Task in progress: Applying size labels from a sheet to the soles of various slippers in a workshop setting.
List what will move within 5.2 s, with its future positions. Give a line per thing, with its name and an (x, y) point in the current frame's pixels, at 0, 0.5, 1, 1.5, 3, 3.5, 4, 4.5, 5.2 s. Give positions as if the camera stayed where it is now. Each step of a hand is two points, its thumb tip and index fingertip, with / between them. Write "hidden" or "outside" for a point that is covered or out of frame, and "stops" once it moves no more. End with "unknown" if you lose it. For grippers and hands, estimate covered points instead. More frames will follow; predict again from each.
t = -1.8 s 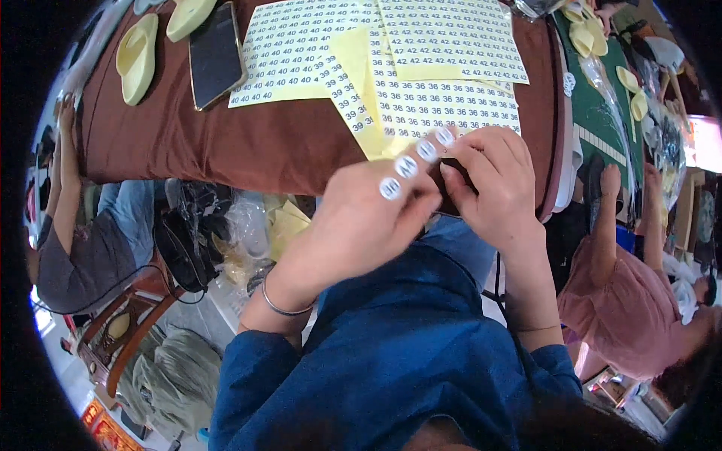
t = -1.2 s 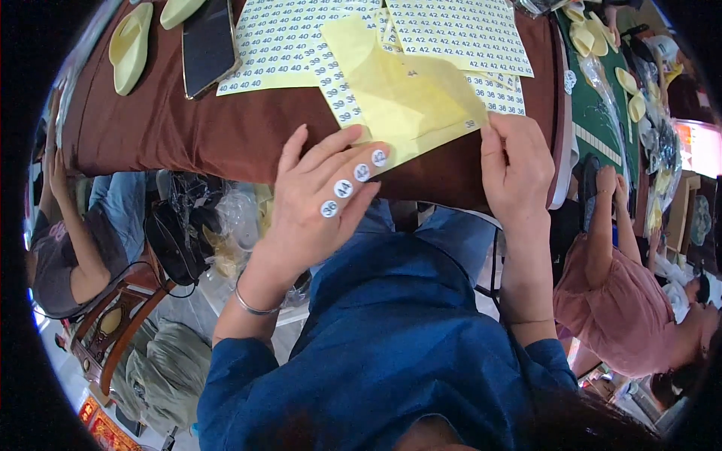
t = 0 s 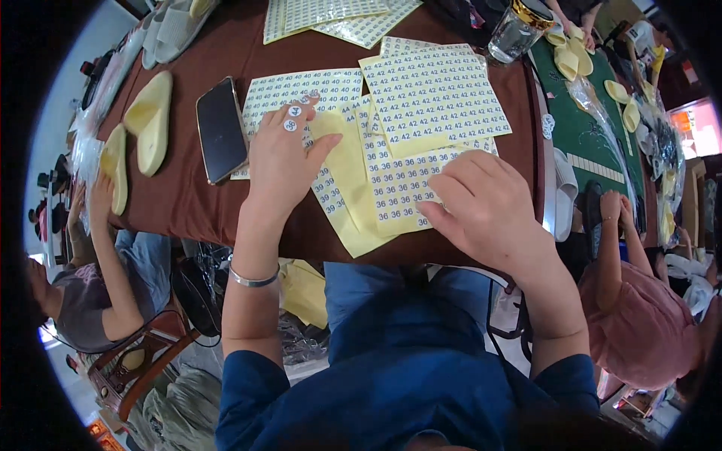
pair of black slippers: (593, 214) (593, 214) (593, 214) (593, 214) (593, 214) (593, 214) (593, 214) (593, 214) (540, 182)
round size 39 sticker: hidden hidden hidden hidden (331, 228) (314, 241) (294, 257) hidden hidden
round size 44 sticker: (294, 112) (275, 154) (256, 202) (257, 229) (262, 239) (278, 210) (313, 200) hidden hidden
round size 36 sticker: (290, 125) (244, 116) (252, 224) (255, 250) (264, 260) (277, 230) (311, 218) hidden hidden
left hand: (332, 139)/(315, 99) (288, 125)/(286, 101) (288, 210)/(286, 185) (290, 231)/(279, 193) (327, 239)/(302, 206) (326, 223)/(318, 195) (342, 231)/(335, 202) (302, 199)/(302, 183) (259, 157)/(239, 135)
right hand: (428, 209)/(442, 196) (390, 172)/(401, 163) (386, 256)/(374, 220) (369, 262)/(359, 245) (349, 240)/(338, 226) (351, 236)/(342, 221) (326, 275)/(312, 257) (606, 168)/(607, 164) (553, 205)/(559, 199)

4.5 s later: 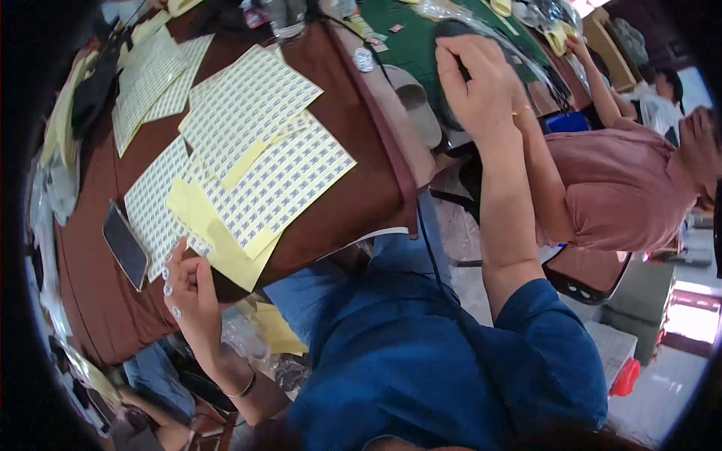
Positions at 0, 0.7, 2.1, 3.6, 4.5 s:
pair of black slippers: (453, 68) (424, 111) (343, 151) (262, 179) (262, 179)
round size 39 sticker: hidden hidden (197, 304) (318, 292) (317, 289)
round size 44 sticker: hidden hidden (179, 276) (347, 252) (337, 261)
round size 36 sticker: hidden hidden (187, 290) (334, 269) (335, 267)
left hand: (200, 263)/(194, 250) (161, 249)/(141, 240) (189, 245)/(169, 230) (336, 255)/(350, 233) (336, 259)/(348, 232)
right hand: (438, 59)/(436, 54) (449, 125)/(453, 116) (377, 135)/(378, 72) (367, 241)/(354, 228) (351, 258)/(338, 250)

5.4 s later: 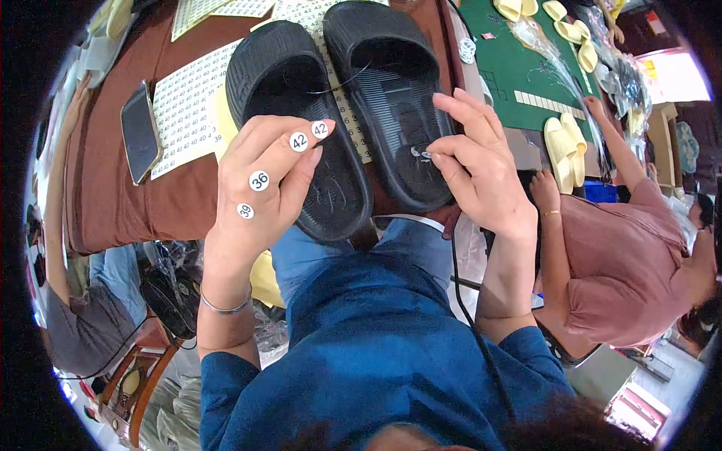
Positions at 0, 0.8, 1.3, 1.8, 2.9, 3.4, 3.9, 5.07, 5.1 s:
pair of black slippers: (344, 118) (358, 118) (376, 115) (358, 110) (86, 182) stops
pair of light grey slippers: hidden hidden (488, 114) (454, 102) (550, 122) (400, 121) stops
nearly empty yellow sheet of size 44 labels: (224, 113) (224, 113) (224, 113) (224, 113) (224, 113) (224, 113) (224, 113) (259, 134) (260, 134)
round size 39 sticker: (245, 211) (283, 92) (263, 79) (280, 116) hidden (189, 106) hidden hidden hidden
round size 44 sticker: (424, 154) (421, 152) (405, 144) (391, 152) hidden hidden hidden hidden hidden
round size 36 sticker: (259, 180) (298, 56) (273, 44) (287, 84) hidden (196, 83) hidden hidden hidden
left hand: (313, 149)/(322, 129) (341, 76)/(324, 18) (330, 51)/(313, 2) (333, 72)/(321, 12) unknown
right hand: (436, 159)/(435, 151) (451, 154)/(452, 140) (526, 143)/(527, 141) (439, 120)/(438, 102) (564, 128)/(574, 112) (502, 114)/(503, 95) (455, 109)/(459, 94) (263, 92)/(263, 89) (262, 92)/(263, 89)

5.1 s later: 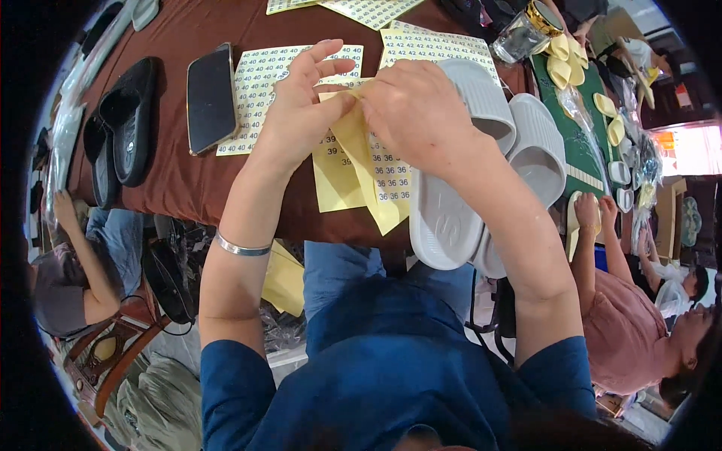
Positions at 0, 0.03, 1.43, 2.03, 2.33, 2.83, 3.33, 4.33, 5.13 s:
pair of light grey slippers: (491, 175) (491, 175) (491, 175) (491, 175) (491, 175) (491, 175) (491, 175) (479, 138) (158, 38)
nearly empty yellow sheet of size 44 labels: (367, 152) (367, 152) (354, 140) stops
round size 39 sticker: hidden hidden (396, 206) (408, 228) (368, 226) (363, 226) (370, 216) (477, 74) hidden
round size 44 sticker: hidden hidden (493, 203) (530, 235) (512, 242) (505, 237) (506, 236) (514, 191) hidden
round size 36 sticker: hidden hidden (415, 175) (424, 197) (378, 191) (373, 191) (381, 183) (496, 48) hidden
left hand: (350, 98)/(340, 47) (350, 97)/(340, 47) (477, 206)/(481, 147) (472, 209)/(487, 173) (444, 196)/(448, 163) (441, 193)/(442, 154) (444, 186)/(453, 144) (492, 68)/(502, 14) unknown
right hand: (376, 111)/(376, 107) (376, 110)/(376, 107) (508, 217)/(515, 203) (530, 241)/(537, 238) (519, 250)/(525, 246) (516, 245)/(518, 242) (514, 243)/(520, 238) (539, 242)/(546, 233) (496, 215)/(504, 207)

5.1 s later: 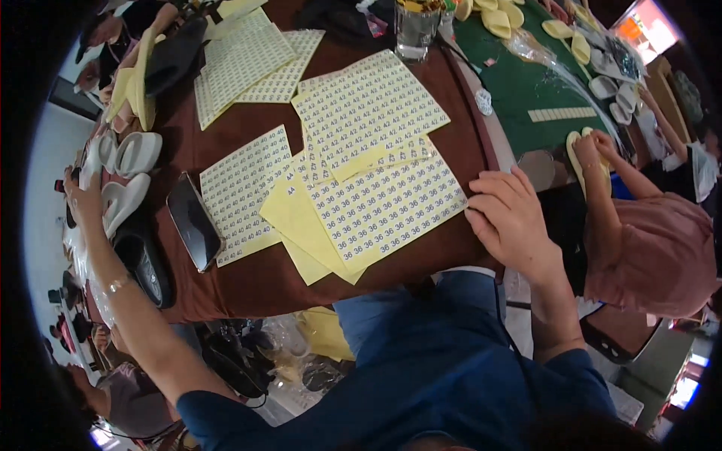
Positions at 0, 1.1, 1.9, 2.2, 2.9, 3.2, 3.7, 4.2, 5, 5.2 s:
pair of pale yellow slippers: (587, 158) (587, 158) (587, 158) (587, 158) (587, 158) (587, 158) (587, 158) (501, 147) (507, 159) (449, 168)
sheet of size 42 labels: (372, 118) (345, 104) (254, 154) (233, 164) (342, 175) (305, 172) (337, 193) stops
sheet of size 43 labels: (400, 152) (400, 152) (361, 113) (358, 96) (352, 65) (353, 85) (347, 118) stops
round size 39 sticker: hidden (231, 156) hidden hidden hidden (203, 166) (186, 172) (186, 188) (253, 188) (262, 193)
round size 36 sticker: hidden (232, 130) hidden hidden hidden (210, 144) hidden hidden (255, 155) (270, 160)
left hand: (87, 175)/(68, 170) (296, 114)/(267, 89) (195, 140)/(176, 100) (158, 192)/(143, 123) (259, 147)/(259, 98) (256, 160)/(253, 123) (230, 147)/(226, 124) (238, 146)/(232, 128) (292, 132)/(288, 89) (302, 134)/(308, 106)
right hand: (472, 216)/(474, 206) (403, 135)/(392, 123) (402, 156)/(394, 140) (408, 131)/(401, 116) (418, 114)/(414, 91) (411, 118)/(406, 96) (521, 90)/(526, 66) (504, 149)/(515, 152) (533, 167)/(542, 166) (466, 161)/(484, 167)

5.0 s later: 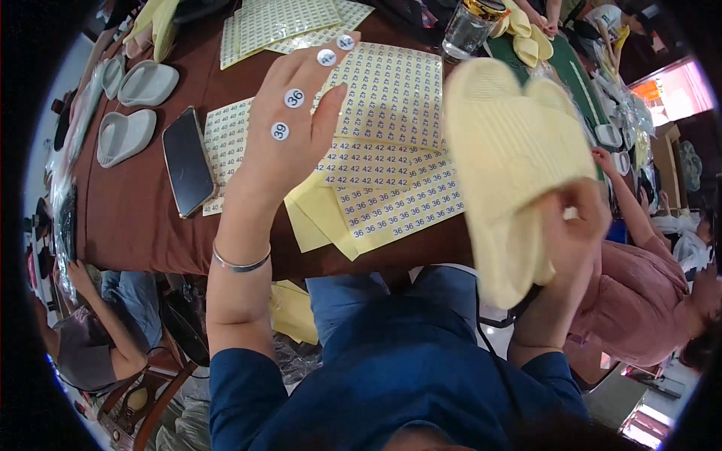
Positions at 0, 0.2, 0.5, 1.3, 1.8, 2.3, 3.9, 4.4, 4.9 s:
pair of pale yellow slippers: (521, 175) (466, 169) (447, 179) (451, 175) (451, 175) (451, 175) (451, 175) (451, 174) (479, 136)
round size 39 sticker: (280, 131) (289, 138) (310, 149) (364, 222) (372, 219) (354, 201) (335, 184) (307, 136) (343, 94)
round size 36 sticker: (293, 98) (308, 106) (336, 123) (394, 211) (405, 210) (490, 192) (492, 229) (494, 231) hidden
left hand: (337, 88)/(353, 43) (349, 92)/(368, 65) (365, 115)/(400, 93) (413, 207)/(442, 193) (403, 205)/(434, 173) (397, 183)/(435, 160) (391, 170)/(416, 138) (383, 133)/(390, 104) (376, 89)/(368, 66)
right hand: (547, 187)/(555, 189) (489, 165)/(503, 175) (506, 158)/(508, 155) (468, 208)/(464, 188) (428, 217)/(417, 194) (497, 207)/(499, 199) (507, 240)/(507, 228) (471, 183)/(483, 156) (516, 133)/(510, 94)

